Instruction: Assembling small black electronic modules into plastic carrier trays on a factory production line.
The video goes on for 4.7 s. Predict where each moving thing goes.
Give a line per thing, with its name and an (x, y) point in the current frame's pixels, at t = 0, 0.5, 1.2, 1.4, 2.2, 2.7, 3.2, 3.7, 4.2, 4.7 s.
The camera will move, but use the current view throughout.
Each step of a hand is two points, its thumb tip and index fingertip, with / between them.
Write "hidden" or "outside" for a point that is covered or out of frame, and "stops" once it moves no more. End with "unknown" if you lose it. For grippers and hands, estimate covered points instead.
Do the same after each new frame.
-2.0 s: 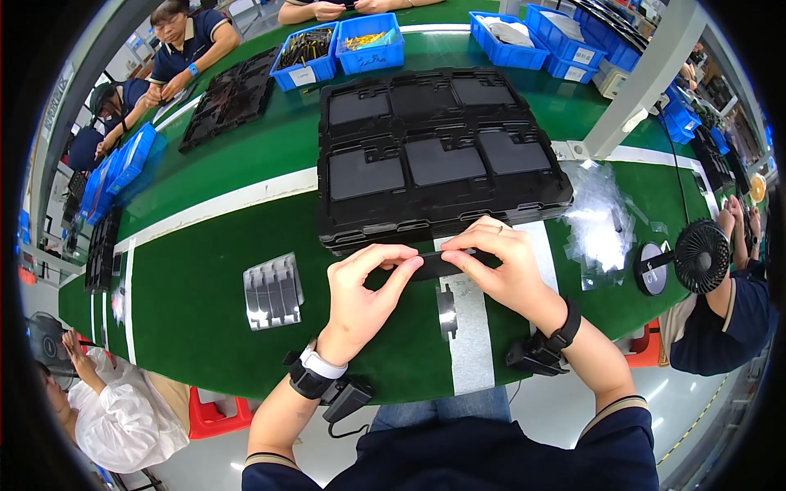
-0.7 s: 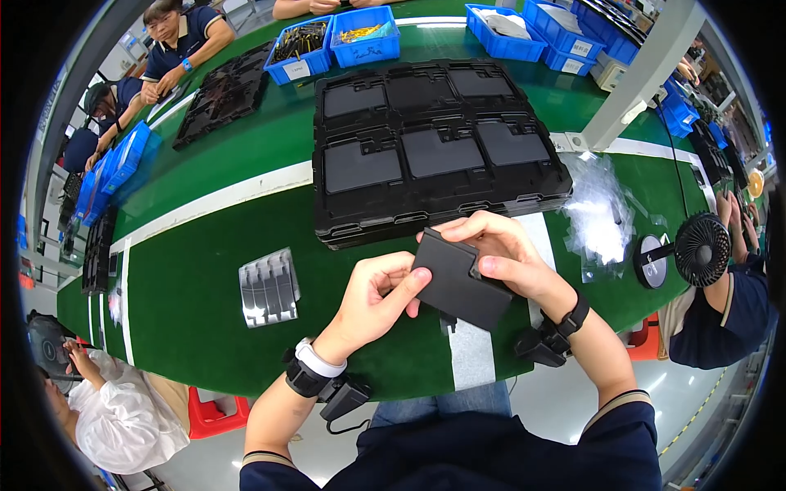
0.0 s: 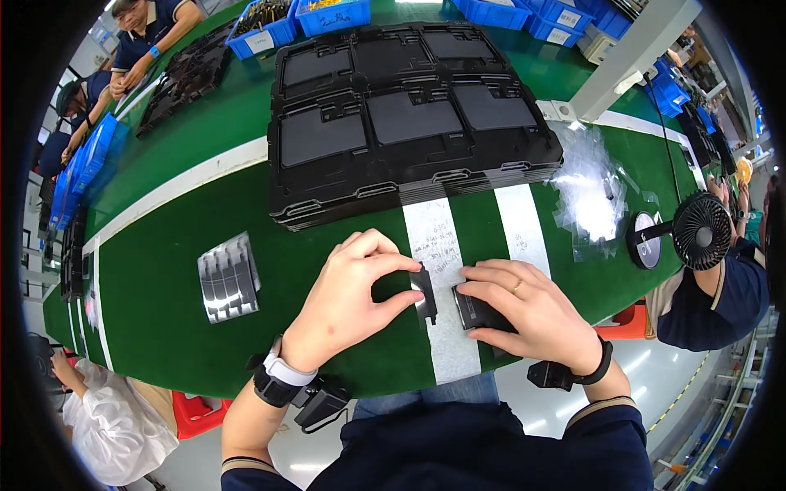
flat black battery module: (489, 311) (488, 321) (490, 322) (490, 323) (395, 235) (394, 234) (410, 269) (407, 268) (440, 320) (412, 269)
black adhesive tape strip: (424, 293) (446, 313) (449, 317) (442, 301) (410, 226) (410, 219) (419, 231) (424, 230) (426, 241) (424, 215)
left hand: (416, 298)/(417, 269) (439, 317)/(437, 288) (438, 322)/(439, 293) unknown
right hand: (479, 337)/(465, 289) (490, 365)/(470, 313) unknown

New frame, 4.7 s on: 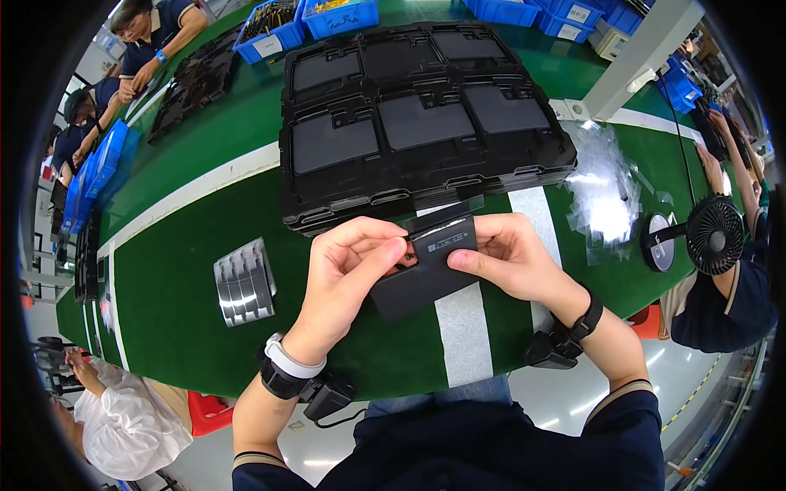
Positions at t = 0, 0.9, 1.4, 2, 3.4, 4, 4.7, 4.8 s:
flat black battery module: (426, 273) (420, 252) (420, 278) (415, 244) (410, 262) (414, 262) (434, 305) (443, 280)
black adhesive tape strip: (438, 218) (448, 217) (431, 246) (438, 206) hidden hidden hidden hidden
left hand: (397, 244)/(406, 235) (419, 267)/(424, 235) (406, 266)/(400, 263) (403, 243)/(401, 236) (401, 243)/(394, 242) (407, 243)/(400, 243) (427, 271)/(429, 270) (416, 258)/(432, 245)
right hand: (449, 262)/(430, 243) (448, 246)/(439, 230) (436, 278)/(440, 268) (484, 212)/(484, 213) (457, 262)/(439, 229) (456, 247)/(446, 234) (458, 283)/(431, 256) (460, 270)/(450, 249)

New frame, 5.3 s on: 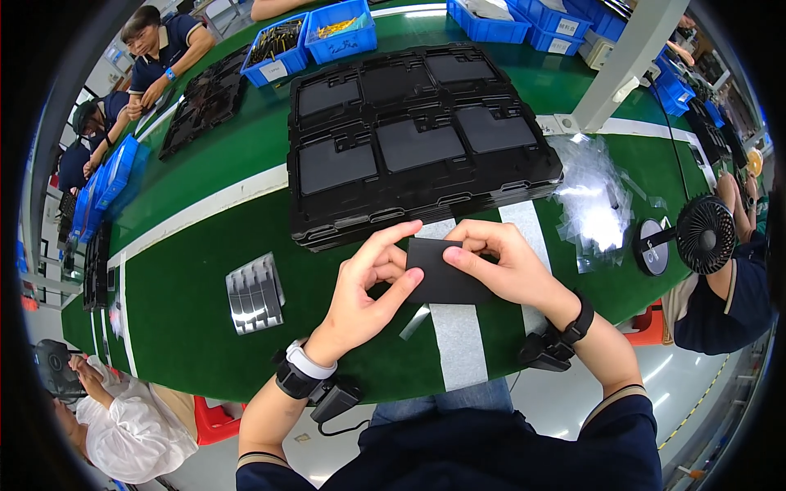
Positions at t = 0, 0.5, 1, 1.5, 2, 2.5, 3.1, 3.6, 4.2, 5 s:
flat black battery module: (450, 273) (430, 254) (405, 94) (393, 80) (397, 73) stops
sheet of black adhesive strips: (254, 295) (254, 295) (254, 295) (254, 295) (254, 295) (254, 295) (254, 295) (256, 292) (259, 288) (417, 274)
left hand: (417, 272)/(416, 225) (404, 260)/(391, 217) (432, 273)/(432, 267) (431, 269)/(432, 262) (411, 244)/(415, 263) (396, 229)/(397, 264) (406, 241)/(397, 272) (300, 275)/(298, 264) (265, 290)/(252, 273) (411, 267)/(398, 239)
right hand: (444, 256)/(449, 259) (452, 257)/(448, 232) (421, 91)/(427, 77) (398, 105)/(410, 79) (406, 187)/(429, 176) (526, 220)/(544, 225) (439, 242)/(453, 242) (440, 235)/(460, 239) (435, 241)/(448, 241) (432, 248)/(425, 237)

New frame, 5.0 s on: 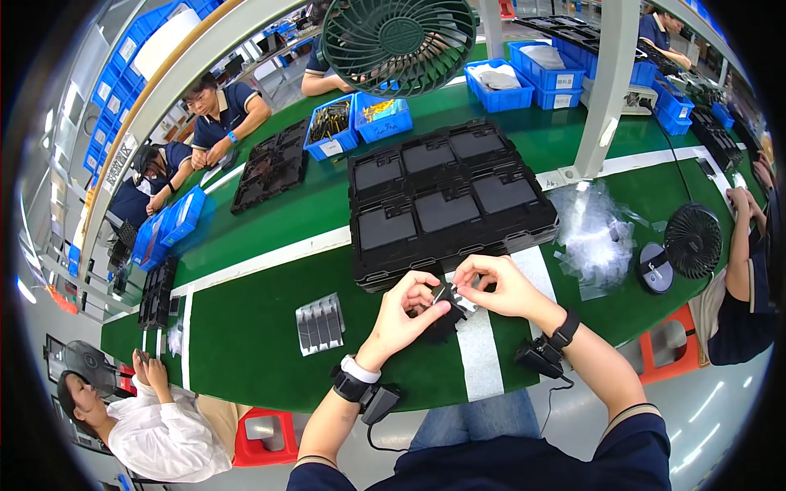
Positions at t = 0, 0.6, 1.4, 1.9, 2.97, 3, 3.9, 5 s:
flat black battery module: (377, 171) (377, 171) (377, 171) (383, 172) (436, 291) (437, 291) (435, 290) (477, 324)
sheet of black adhesive strips: (447, 309) (448, 324) (452, 335) (458, 333) (447, 337) stops
left hand: (444, 306)/(434, 285) (446, 312)/(449, 302) (457, 318)/(455, 299) (462, 328)/(464, 320) (431, 289)/(426, 278) (430, 289)/(426, 278) (426, 288)/(427, 282) (453, 317)/(455, 303)
right hand: (459, 290)/(454, 282) (456, 301)/(455, 297) (559, 197)/(565, 191) (392, 180)/(400, 161) (458, 295)/(454, 278) (456, 292)/(453, 275) (450, 284)/(452, 278) (492, 334)/(472, 287)

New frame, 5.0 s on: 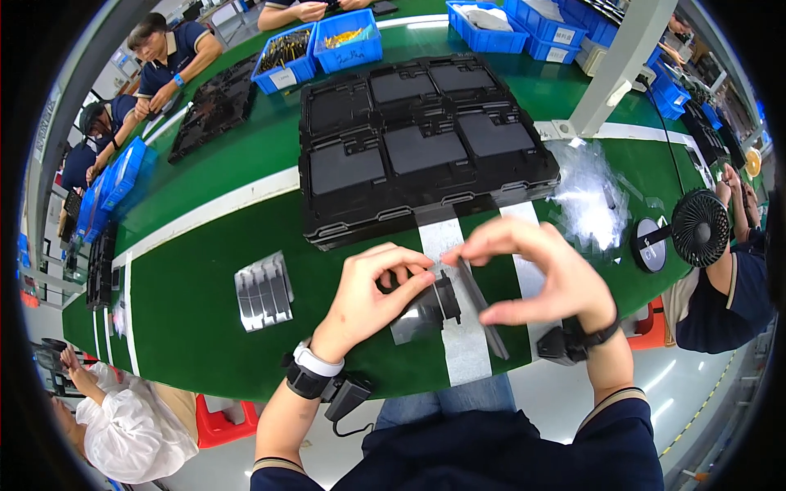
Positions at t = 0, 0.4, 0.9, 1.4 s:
flat black battery module: (483, 307) (505, 316) (492, 322) hidden
sheet of black adhesive strips: (424, 307) (428, 321) (431, 330) (432, 334)
left hand: (430, 282)/(432, 265) (434, 314)/(438, 290) (442, 324)/(439, 301) (443, 325)/(440, 302)
right hand: (486, 311)/(466, 250) (513, 362)/(489, 316) (495, 375)/(477, 326) unknown

